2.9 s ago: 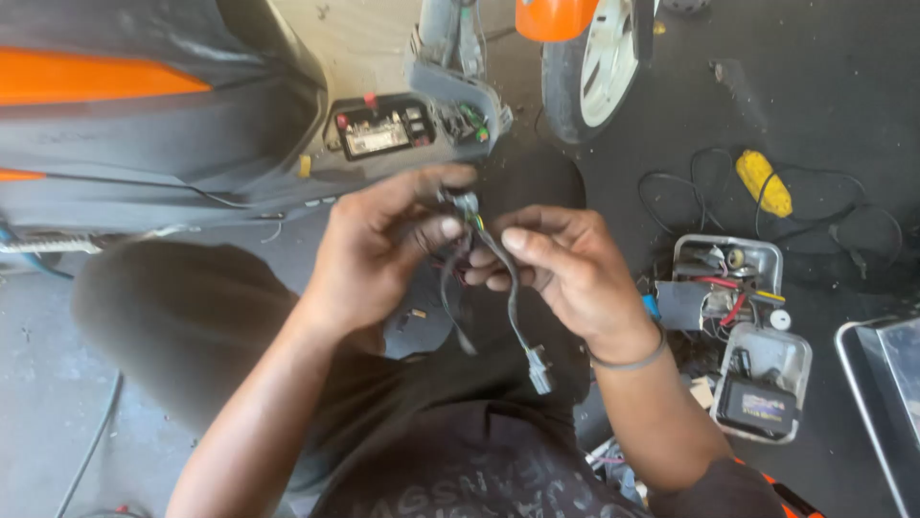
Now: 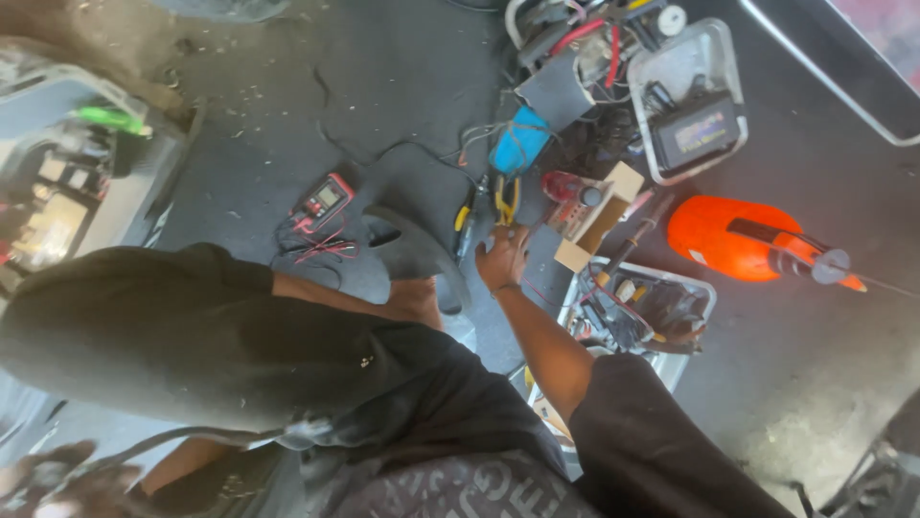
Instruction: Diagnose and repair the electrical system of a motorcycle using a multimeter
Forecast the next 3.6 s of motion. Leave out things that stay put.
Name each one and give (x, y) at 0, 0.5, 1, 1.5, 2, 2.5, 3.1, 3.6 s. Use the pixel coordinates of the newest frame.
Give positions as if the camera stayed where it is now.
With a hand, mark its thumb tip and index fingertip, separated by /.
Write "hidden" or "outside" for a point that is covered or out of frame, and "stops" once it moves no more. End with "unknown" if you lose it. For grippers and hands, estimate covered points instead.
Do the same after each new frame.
small switch with wire harness: (86, 469) (94, 512) outside outside outside outside outside outside
red digital multimeter: (322, 203) (322, 203) (323, 209) (365, 50) (308, 98) (138, 276) (196, 252) (164, 252)
left hand: outside/(19, 418) outside/(62, 502) outside outside outside outside outside outside
right hand: (479, 249)/(491, 241) (350, 234)/(347, 216) (338, 225)/(313, 190) (344, 31)/(289, 40) (241, 216)/(170, 72) outside (27, 398)/outside (4, 390)/outside

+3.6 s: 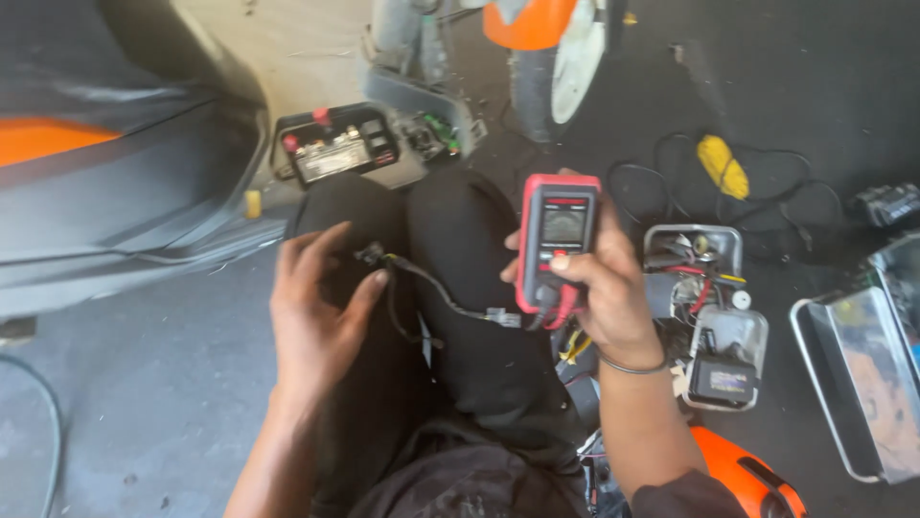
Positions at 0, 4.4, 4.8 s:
red digital multimeter: (558, 243) (438, 409) (435, 423)
left hand: (378, 274)/(345, 226) (457, 479)/(435, 459) (502, 468)/(469, 451)
right hand: (557, 265)/(561, 181) (617, 437)/(611, 422) (501, 406)/(484, 381)

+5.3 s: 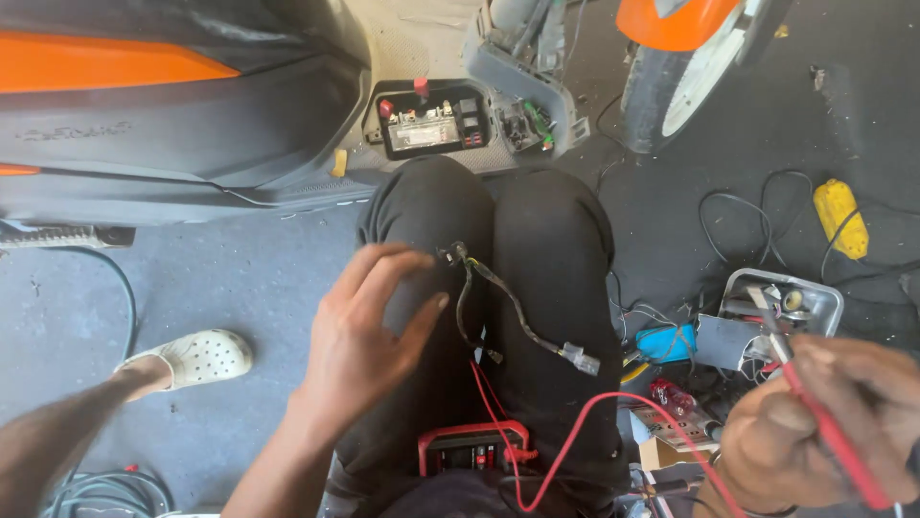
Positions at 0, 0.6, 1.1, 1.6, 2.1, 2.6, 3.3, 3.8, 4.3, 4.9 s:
small switch with wire harness: (461, 256) (453, 257) (464, 260) (472, 258) (462, 256) (459, 256) (459, 252) (457, 247) (469, 246) (473, 241)
red test probe: (822, 417) (548, 240) (551, 231) (581, 248) (568, 264) (560, 275) (579, 285) (588, 284) (568, 218) (509, 224)
black test probe: (808, 386) (516, 248) (509, 234) (527, 241) (515, 247) (509, 257) (507, 265) (507, 269) (517, 274) (515, 268)
left hand: (445, 304)/(436, 274) (428, 250)/(428, 232) (442, 257)/(414, 226) (455, 243)/(446, 234) (474, 256)/(445, 234) (467, 258)/(436, 233) (458, 254)/(431, 235) (451, 251)/(425, 233) (461, 255)/(433, 238) (466, 250)/(437, 240)
right hand: (810, 377)/(809, 361) (512, 252)/(505, 227) (527, 242)/(520, 225) (544, 251)/(545, 238) (526, 258)/(528, 247) (520, 270)/(521, 254) (549, 285)/(552, 267) (550, 312)/(569, 259) (555, 229)/(546, 197) (491, 236)/(485, 222)

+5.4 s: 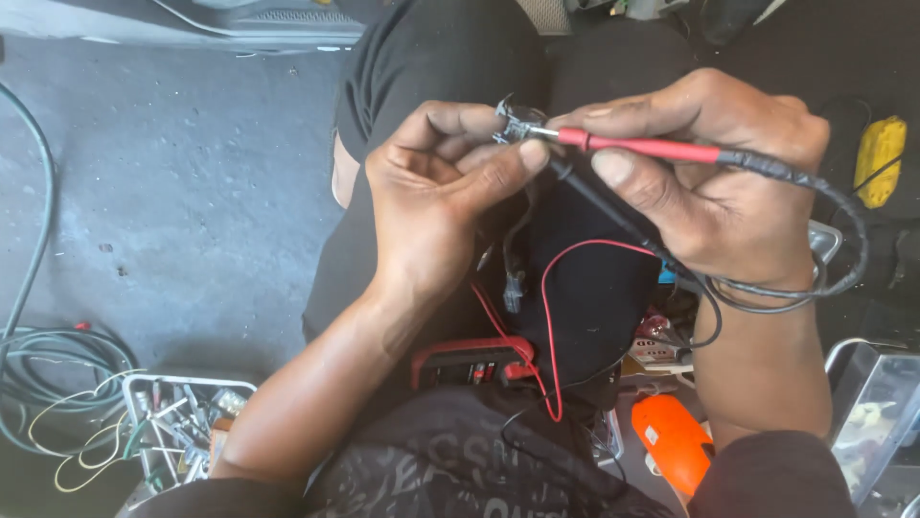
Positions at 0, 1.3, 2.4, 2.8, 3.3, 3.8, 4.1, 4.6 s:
small switch with wire harness: (519, 125) (513, 140) stops
red test probe: (637, 145) (631, 161) (632, 167) (633, 166) (630, 171) (630, 175) stops
black test probe: (599, 203) (597, 216) (597, 218) (596, 218) (596, 223) stops
right hand: (593, 151)/(597, 130) (588, 158)/(595, 138) (592, 169)/(597, 152) (590, 169)/(598, 149) (586, 168)/(598, 151) (585, 175)/(593, 159) (586, 175)/(600, 163) (589, 182)/(601, 164)

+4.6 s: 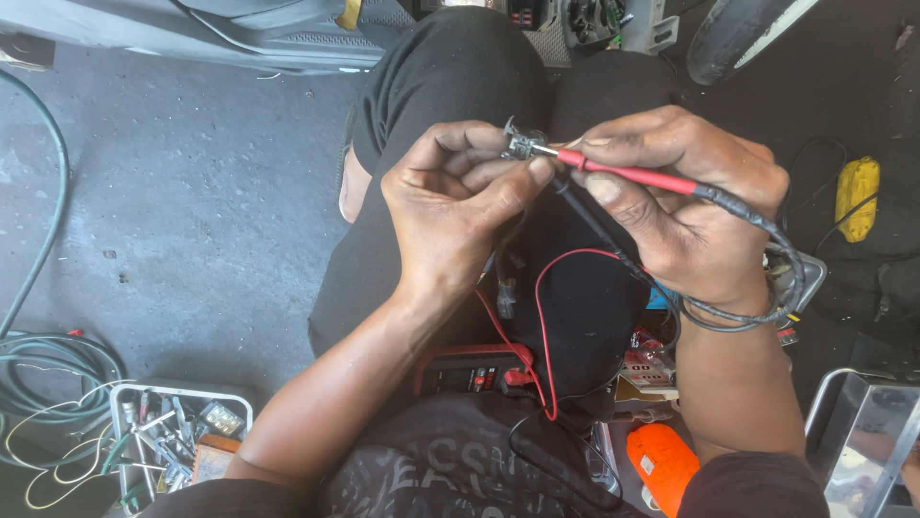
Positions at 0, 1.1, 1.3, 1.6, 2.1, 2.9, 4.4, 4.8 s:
red test probe: (627, 171) (623, 177) (621, 177) (622, 178) (621, 185) (617, 204) (604, 207) (597, 207)
black test probe: (591, 220) (581, 226) (578, 228) (578, 229) (577, 229) (581, 238) (564, 240) (556, 239)
left hand: (541, 171)/(498, 152) (541, 168)/(510, 152) (538, 168)/(509, 150) (539, 166)/(509, 151) (540, 169)/(509, 153) (542, 182)/(518, 159) (536, 175)/(508, 161) (533, 172)/(502, 159)
right hand: (590, 171)/(600, 158) (588, 174)/(597, 159) (588, 172)/(600, 156) (588, 170)/(598, 156) (589, 182)/(598, 161) (583, 198)/(589, 183) (571, 196)/(583, 180) (567, 190)/(579, 182)

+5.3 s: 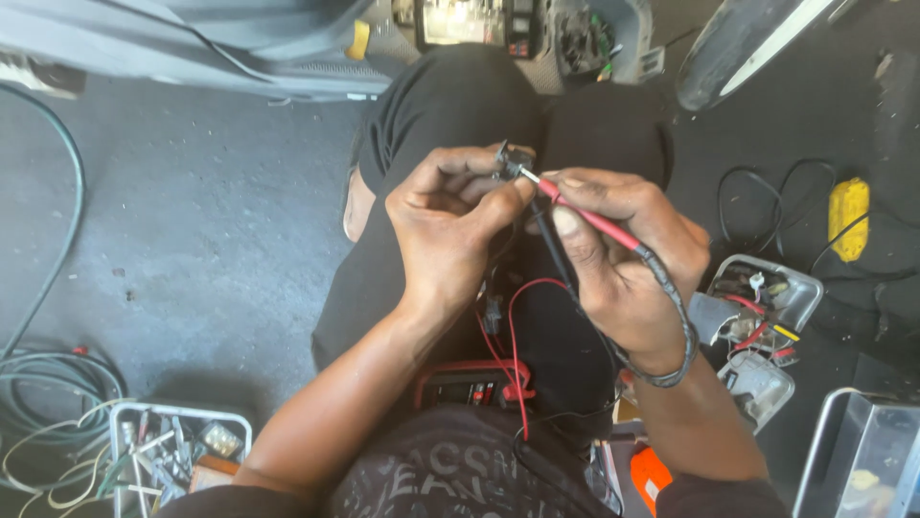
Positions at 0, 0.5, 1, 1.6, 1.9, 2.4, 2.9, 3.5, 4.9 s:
small switch with wire harness: (515, 163) (527, 170) (521, 167) (502, 120) (511, 110) (504, 117) (511, 106) (518, 114) (532, 129)
red test probe: (589, 217) (615, 206) (666, 206) (708, 212) (718, 212) (611, 114) (597, 99) (642, 113) (607, 134)
black test probe: (555, 250) (586, 255) (647, 255) (685, 269) (689, 262) (589, 146) hidden hidden hidden
left hand: (528, 188)/(500, 172) (535, 205)/(514, 169) (526, 200)/(499, 170) (511, 162)/(478, 120) (526, 157)/(481, 96) (503, 156)/(488, 90) (496, 116)/(495, 66) (506, 114)/(511, 79) (522, 128)/(526, 108)
right hand: (561, 208)/(566, 196) (592, 210)/(591, 193) (655, 213)/(652, 197) (678, 239)/(685, 199) (678, 228)/(681, 217) (552, 127)/(550, 85) (538, 105)/(538, 88) (575, 117)/(597, 116) (555, 121)/(554, 115)

